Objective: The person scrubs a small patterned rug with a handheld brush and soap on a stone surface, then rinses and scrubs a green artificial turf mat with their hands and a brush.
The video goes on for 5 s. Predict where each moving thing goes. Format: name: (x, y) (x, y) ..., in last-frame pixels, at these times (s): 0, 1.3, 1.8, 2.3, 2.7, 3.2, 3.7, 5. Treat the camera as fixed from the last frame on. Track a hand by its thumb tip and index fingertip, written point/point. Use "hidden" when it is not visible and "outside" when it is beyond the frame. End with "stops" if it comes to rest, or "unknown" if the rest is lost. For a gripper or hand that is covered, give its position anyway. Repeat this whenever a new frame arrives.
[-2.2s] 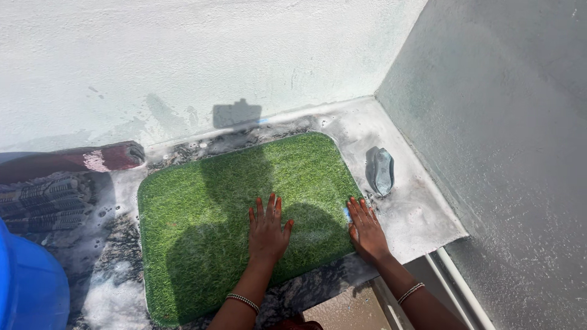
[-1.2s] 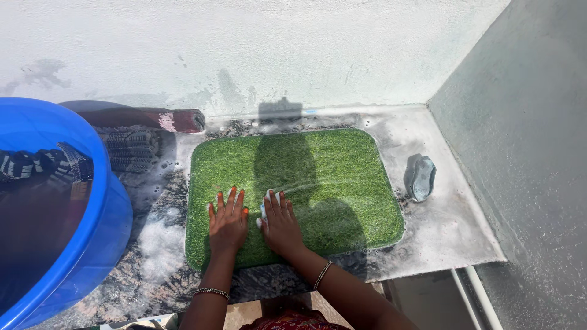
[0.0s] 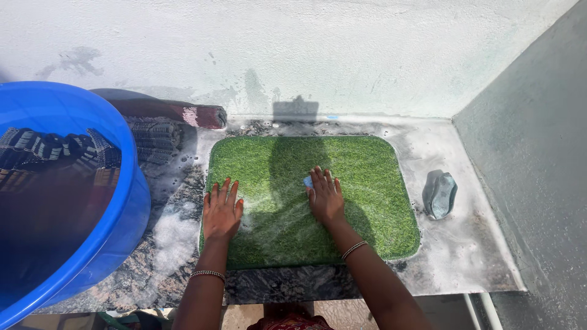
blue soap bar: (310, 182) hidden (240, 128) (261, 161) (244, 190) (218, 233) (346, 188) (321, 185)
left hand: (240, 200)/(235, 180) (227, 190)/(215, 172) (226, 188)/(213, 171) (226, 186)/(214, 173) (226, 187)/(225, 175) (225, 185)/(226, 177) (238, 194)/(222, 176) (293, 193)/(290, 172)
right hand: (311, 189)/(314, 170) (279, 145)/(291, 131) (243, 135)/(247, 120) (262, 169)/(268, 149) (217, 258)/(216, 233) (220, 239)/(225, 218) (342, 192)/(349, 177) (319, 194)/(322, 177)

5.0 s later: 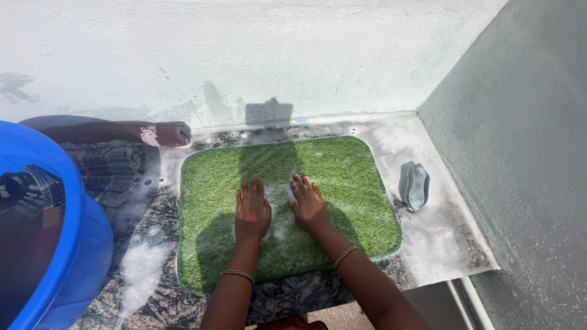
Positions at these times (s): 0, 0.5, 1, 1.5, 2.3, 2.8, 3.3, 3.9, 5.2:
blue soap bar: (291, 191) (292, 169) (343, 150) (338, 185) (270, 205) (118, 217) (109, 210) stops
grey-blue scrub brush: (416, 187) (416, 187) (416, 187) (416, 187) (416, 187) (416, 187) (416, 187) (416, 187) (367, 189)
green artificial turf mat: (286, 210) (286, 210) (286, 210) (286, 210) (286, 210) (286, 210) (286, 210) (286, 210) (302, 193)
left hand: (265, 201)/(259, 180) (265, 201)/(259, 181) (266, 201)/(256, 188) (273, 203)/(269, 192) (258, 203)/(242, 196) (152, 227)/(122, 221) (258, 217)/(247, 204) (334, 227)/(322, 198) (251, 240)/(239, 219)
right hand: (292, 199)/(292, 181) (289, 173)/(299, 154) (345, 154)/(352, 139) (284, 218)/(289, 197) (281, 186)/(277, 188) (293, 187)/(305, 171) (270, 239)/(271, 216) (386, 197)/(397, 184) (362, 205)/(369, 184)

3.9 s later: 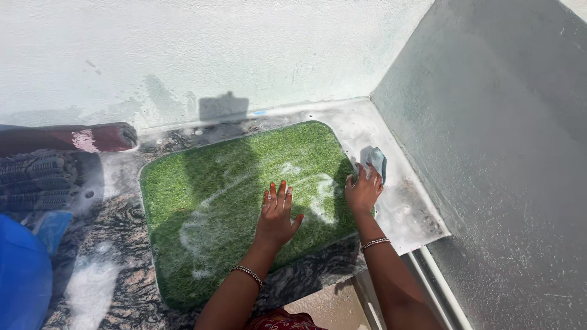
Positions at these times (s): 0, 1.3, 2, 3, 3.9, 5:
grey-blue scrub brush: (377, 165) (330, 178) (191, 227) (271, 202) (242, 176) (268, 164)
green artificial turf mat: (251, 207) (266, 186) (264, 175) (261, 171) (269, 173) (280, 191)
left hand: (302, 215)/(289, 187) (219, 237)/(204, 217) (179, 234)/(168, 213) (176, 240)/(166, 215) (176, 236)/(165, 214) (174, 224)/(165, 204)
right hand: (350, 180)/(359, 166) (328, 190)/(333, 169) (198, 236)/(192, 215) (274, 210)/(274, 191) (242, 181)/(241, 164) (268, 171)/(272, 154)

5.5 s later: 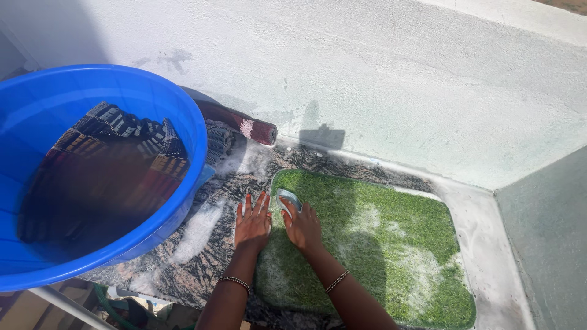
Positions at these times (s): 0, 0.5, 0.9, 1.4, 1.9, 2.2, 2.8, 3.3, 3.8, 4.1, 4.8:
grey-blue scrub brush: (290, 203) (315, 188) (352, 181) (273, 180) (383, 190) (281, 207) (384, 238) (467, 278) (392, 282) (477, 311) (454, 290)
green artificial turf mat: (365, 248) (361, 246) (361, 246) (361, 246) (361, 246) (361, 246) (366, 258) (362, 254) (341, 240) (334, 240) (332, 252)
left hand: (267, 218)/(267, 198) (270, 212)/(269, 192) (270, 208)/(268, 188) (268, 210)/(270, 191) (270, 208)/(268, 188) (270, 209)/(270, 189) (332, 249)/(327, 225) (346, 253)/(344, 227) (326, 236)/(330, 212) (329, 234)/(330, 211) (348, 253)/(348, 227)
right hand: (284, 215)/(284, 199) (305, 200)/(310, 182) (345, 185)/(349, 173) (270, 193)/(269, 176) (370, 193)/(381, 181) (275, 227)/(274, 205) (370, 248)/(381, 231) (455, 277)/(468, 269) (380, 299)/(387, 278) (461, 311)/(477, 300) (442, 296)/(453, 280)

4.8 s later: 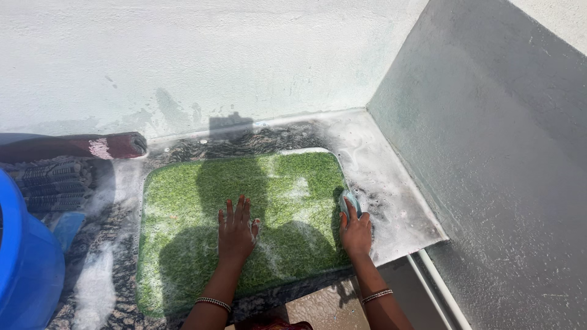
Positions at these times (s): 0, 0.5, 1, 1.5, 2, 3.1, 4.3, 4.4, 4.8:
grey-blue scrub brush: (349, 205) (285, 210) (287, 199) (351, 187) (279, 181) (333, 162) (244, 171) (280, 161) (325, 183)
left hand: (257, 221)/(247, 198) (245, 213)/(241, 191) (248, 212)/(242, 190) (247, 214)/(242, 192) (246, 213)/(239, 192) (245, 212)/(237, 190) stops
right hand: (343, 214)/(347, 198) (281, 224)/(280, 206) (279, 216)/(281, 196) (344, 192)/(351, 180) (275, 191)/(275, 177) (325, 166)/(333, 154) (240, 183)/(237, 169) (274, 169)/(276, 157) (316, 193)/(321, 177)

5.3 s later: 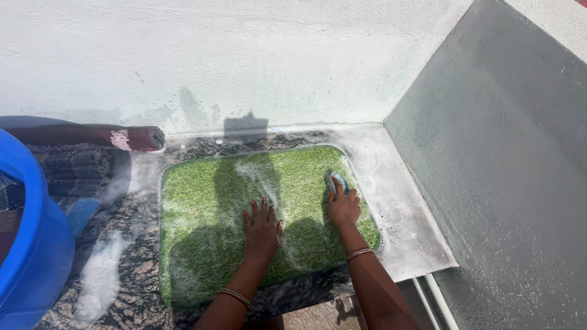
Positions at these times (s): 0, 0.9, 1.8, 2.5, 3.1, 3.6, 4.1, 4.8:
grey-blue scrub brush: (338, 185) (334, 208) (296, 228) (369, 221) (381, 208) (308, 201) (314, 192) (339, 181)
left hand: (281, 224)/(270, 207) (281, 229)/(277, 209) (279, 225)/(276, 209) (281, 237)/(277, 220) (273, 210)/(261, 197) (271, 211)/(263, 193) (272, 214)/(264, 195) (272, 217)/(264, 196)
right hand: (330, 194)/(335, 179) (324, 220)/(329, 202) (292, 248)/(289, 227) (357, 229)/(365, 211) (372, 211)/(381, 201) (303, 214)/(304, 198) (305, 208)/(309, 189) (328, 192)/(335, 175)

